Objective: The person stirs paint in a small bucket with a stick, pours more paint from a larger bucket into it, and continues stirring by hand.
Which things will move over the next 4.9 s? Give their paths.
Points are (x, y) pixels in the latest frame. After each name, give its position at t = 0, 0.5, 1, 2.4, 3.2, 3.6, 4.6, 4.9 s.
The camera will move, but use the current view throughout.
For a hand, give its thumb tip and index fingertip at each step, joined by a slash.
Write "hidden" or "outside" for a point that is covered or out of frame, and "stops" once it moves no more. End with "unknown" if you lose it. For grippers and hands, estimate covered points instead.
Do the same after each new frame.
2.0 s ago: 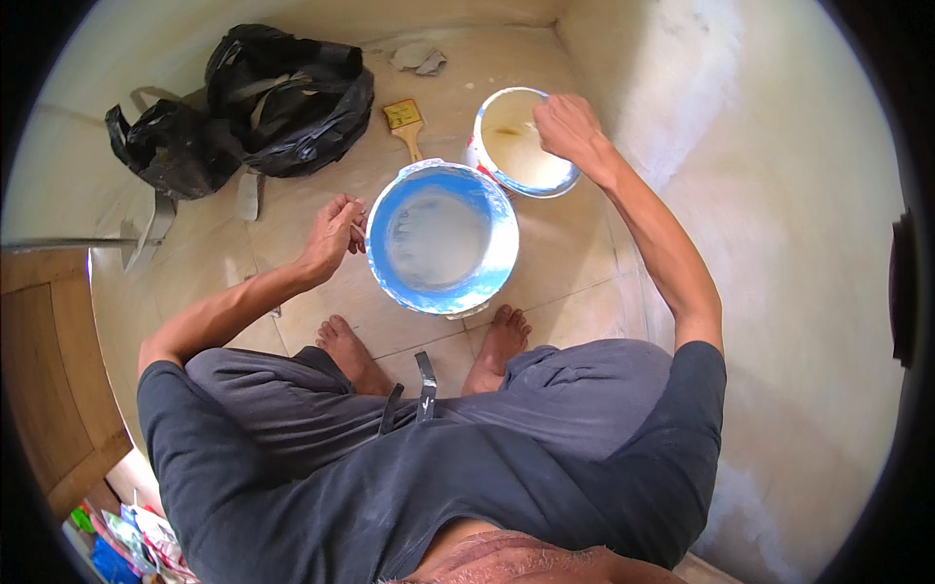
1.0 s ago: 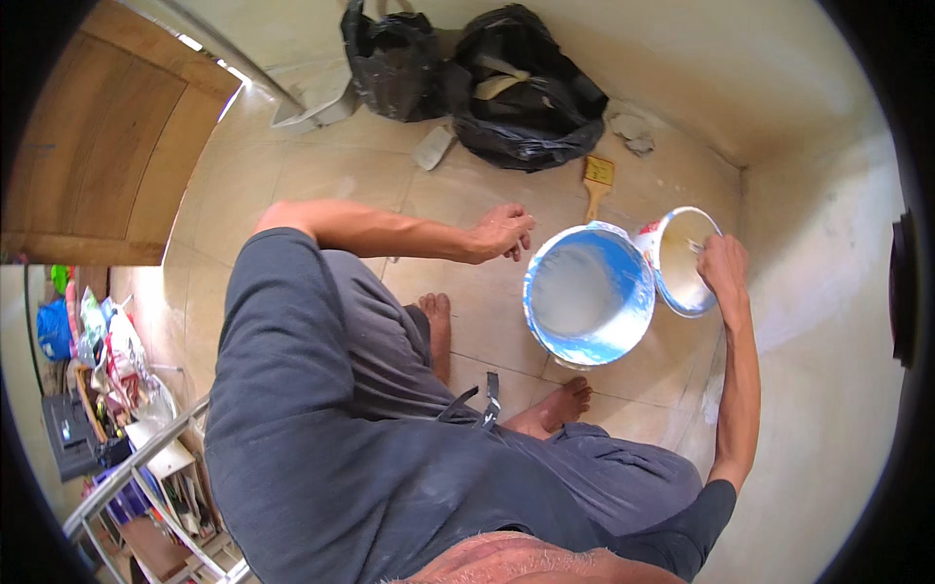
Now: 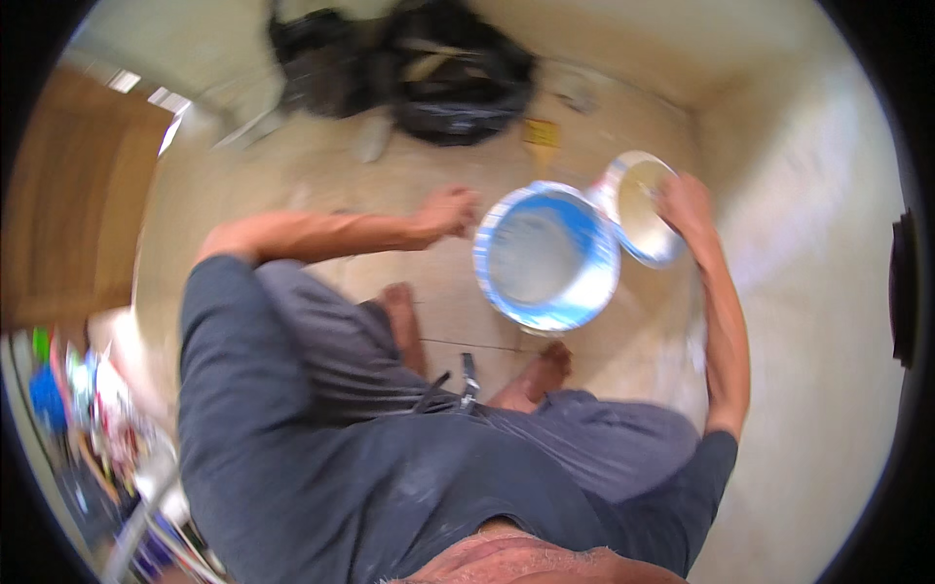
paint-coated stirring stick: (652, 194) (647, 193) (646, 192) (632, 198) (655, 237) (661, 229) (676, 210) (664, 224)
left hand: (473, 194)/(474, 202) (470, 197)/(470, 203) (468, 196)/(468, 201) (465, 195)/(465, 203) (463, 195)/(464, 203) (462, 196)/(463, 204) (486, 174)/(482, 186) (498, 188)/(492, 200)
right hand: (664, 197)/(668, 196) (662, 203)/(666, 204) (660, 201)/(666, 199) (653, 208)/(658, 207) (663, 218)/(669, 219) (662, 202)/(668, 204) (718, 230)/(724, 230) (705, 235)/(717, 239)

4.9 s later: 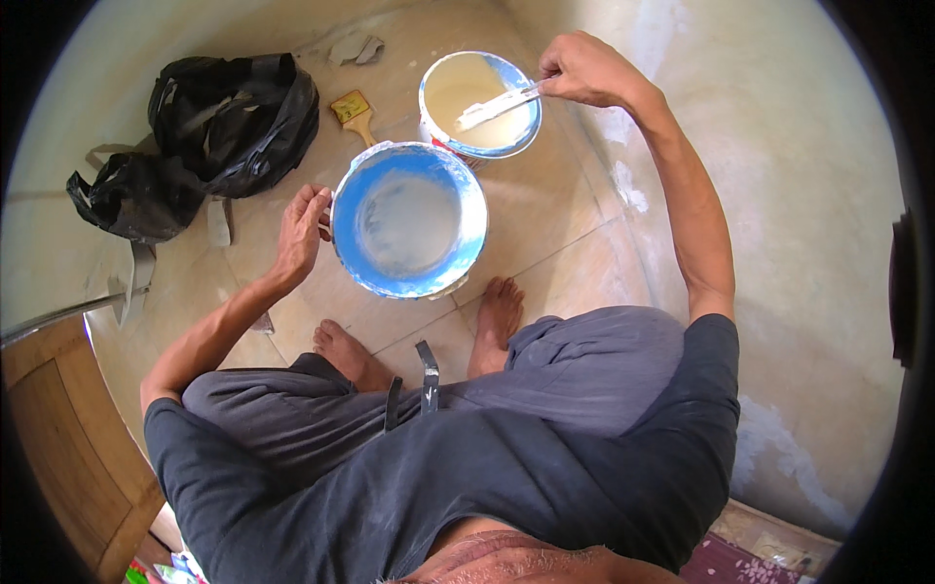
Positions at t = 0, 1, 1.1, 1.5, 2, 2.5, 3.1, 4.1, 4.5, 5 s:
white paint bucket with red label: (478, 108) (478, 108) (478, 108) (478, 108) (479, 107) (477, 102) (477, 64) (422, 120) (415, 134) (409, 164)
paint-coated stirring stick: (500, 105) (450, 226) (455, 222) (472, 214) stops
left hand: (324, 191)/(331, 202) (321, 126)/(324, 133) (326, 118)/(326, 127) (408, 84)/(408, 93) (427, 83)/(421, 90) (418, 100)/(412, 98) (409, 91)/(397, 75) (372, 164)/(357, 127) (370, 177)/(354, 136) (369, 187)/(357, 141)
right hand: (547, 86)/(564, 81) (472, 222)/(475, 206) (475, 224)/(487, 200) (528, 94)/(543, 102) (529, 101)/(529, 108) (524, 90)/(525, 92) (537, 35)/(542, 30) (504, 63)/(484, 33) (505, 74)/(495, 51) (500, 88)/(499, 68)

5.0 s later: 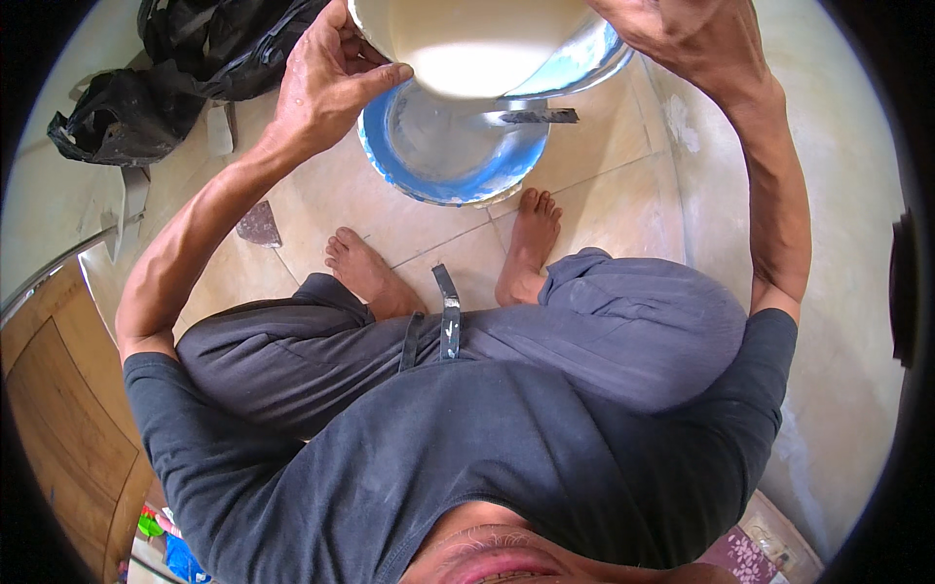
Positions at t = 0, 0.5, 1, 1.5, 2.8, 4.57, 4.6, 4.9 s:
white paint bucket with red label: (485, 29) (484, 32) (485, 26) (488, 5) outside outside (575, 1) (563, 4)
left hand: (410, 70)/(395, 18) (420, 55)/outside (410, 66)/(394, 14) (408, 63)/(387, 18) (401, 58)/(367, 24) outside outside outside
right hand: outside outside outside outside outside outside/(623, 3) outside/(622, 5) (620, 7)/(615, 9)

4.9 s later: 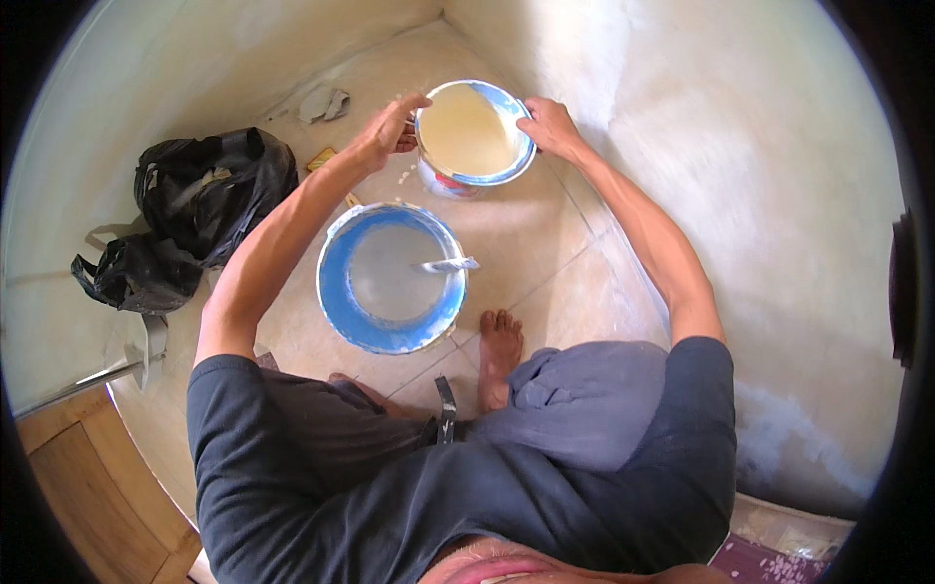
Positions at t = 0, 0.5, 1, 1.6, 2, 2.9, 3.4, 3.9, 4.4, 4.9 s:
paint-coated stirring stick: (450, 266) (450, 266) (409, 274) (411, 300) (398, 248) (385, 253) (405, 261) (423, 232) (427, 221) (410, 226)
left hand: (426, 97)/(425, 114) (326, 199)/(320, 212) (328, 252)/(322, 263) (311, 277)/(304, 286) (314, 267)/(310, 274) (336, 235)/(328, 258) (340, 218)/(324, 228) (349, 194)/(333, 202) (352, 200)/(337, 209) (333, 191)/(329, 208)
right hand: (524, 117)/(523, 119) (467, 233)/(479, 188) (437, 281)/(425, 267) (431, 282)/(432, 277) (421, 247)/(430, 244) (414, 254)/(410, 248) (434, 248)/(441, 242) (459, 209)/(469, 204) (459, 208)/(467, 203) (443, 250)/(452, 247)

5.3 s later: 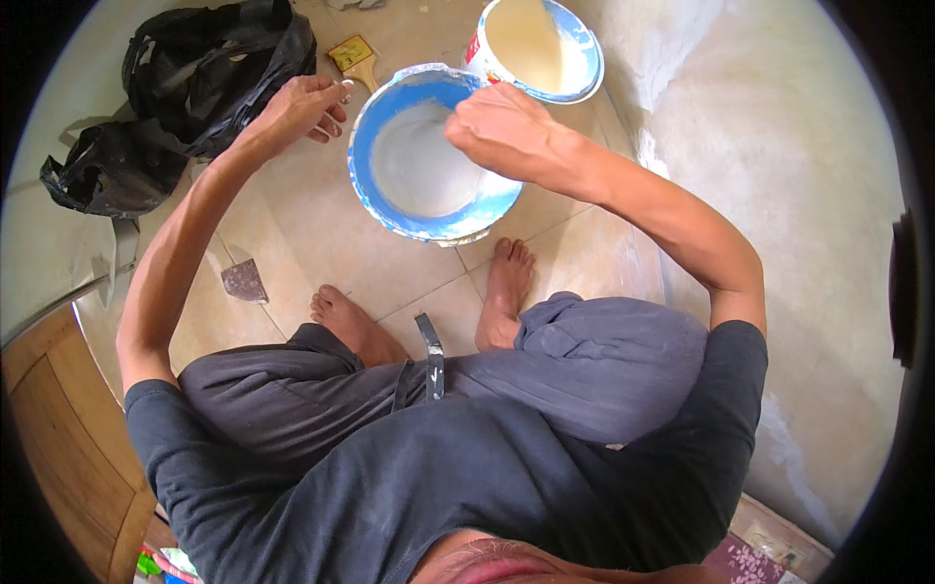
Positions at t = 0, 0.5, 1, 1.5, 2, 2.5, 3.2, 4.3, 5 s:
paint-coated stirring stick: (441, 123) (450, 135) (458, 148) (460, 153) (461, 199) (475, 187) (523, 152) (594, 75) (594, 75)
left hand: (350, 83)/(342, 109) (349, 130)/(343, 145) (349, 147)/(338, 159) (345, 150)/(333, 161) (348, 146)/(336, 155) (344, 133)/(334, 146) (240, 130)/(245, 140) (202, 58)/(219, 73) (218, 124)/(222, 121)
right hand: (469, 143)/(475, 140) (472, 148)/(481, 144) (483, 150)/(499, 153) (478, 141)/(489, 140) (512, 169)/(534, 165) (519, 167)/(537, 163) (602, 133)/(601, 133) (604, 113)/(593, 110) (579, 90)/(571, 94)

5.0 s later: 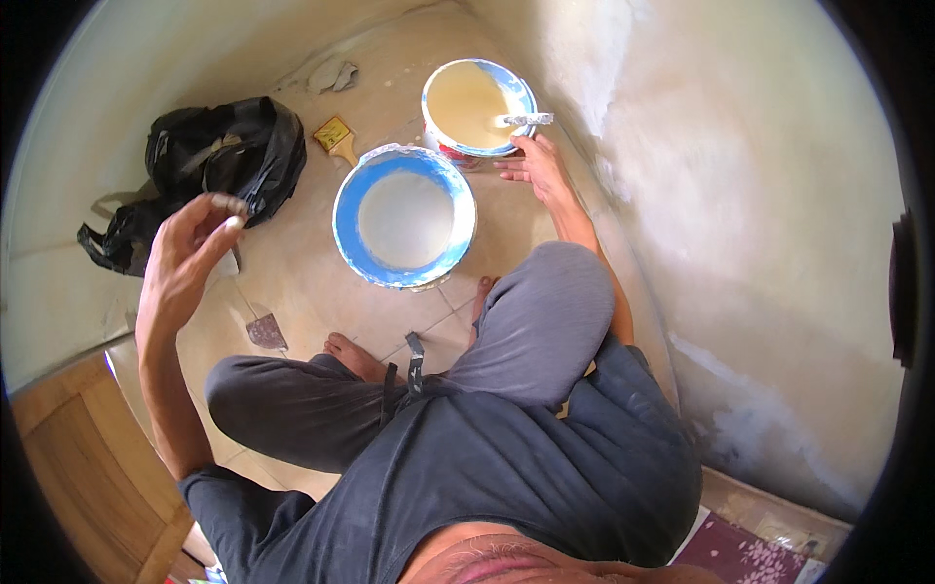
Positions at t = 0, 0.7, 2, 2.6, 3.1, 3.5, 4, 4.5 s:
white paint bucket with red label: (478, 111) (482, 110) (519, 88) (593, 74) (581, 62) (224, 343) (185, 509) (175, 471)
paint-coated stirring stick: (524, 120) (526, 123) (564, 107) (659, 93) (708, 51) (197, 239) (158, 497) (157, 454)
left hand: (239, 227)/(240, 221) (291, 290)/(282, 275) (288, 321)/(257, 304) (315, 306)/(298, 306) (356, 538)/(349, 534) (533, 571)/(532, 567) outside (245, 564)/(243, 559)
right hand: (514, 136)/(512, 140) (510, 132)/(508, 131) (581, 129)/(563, 109) (660, 115)/(637, 103) (722, 116)/(679, 101) (296, 304)/(330, 327) (179, 512)/(191, 510) (168, 456)/(174, 453)

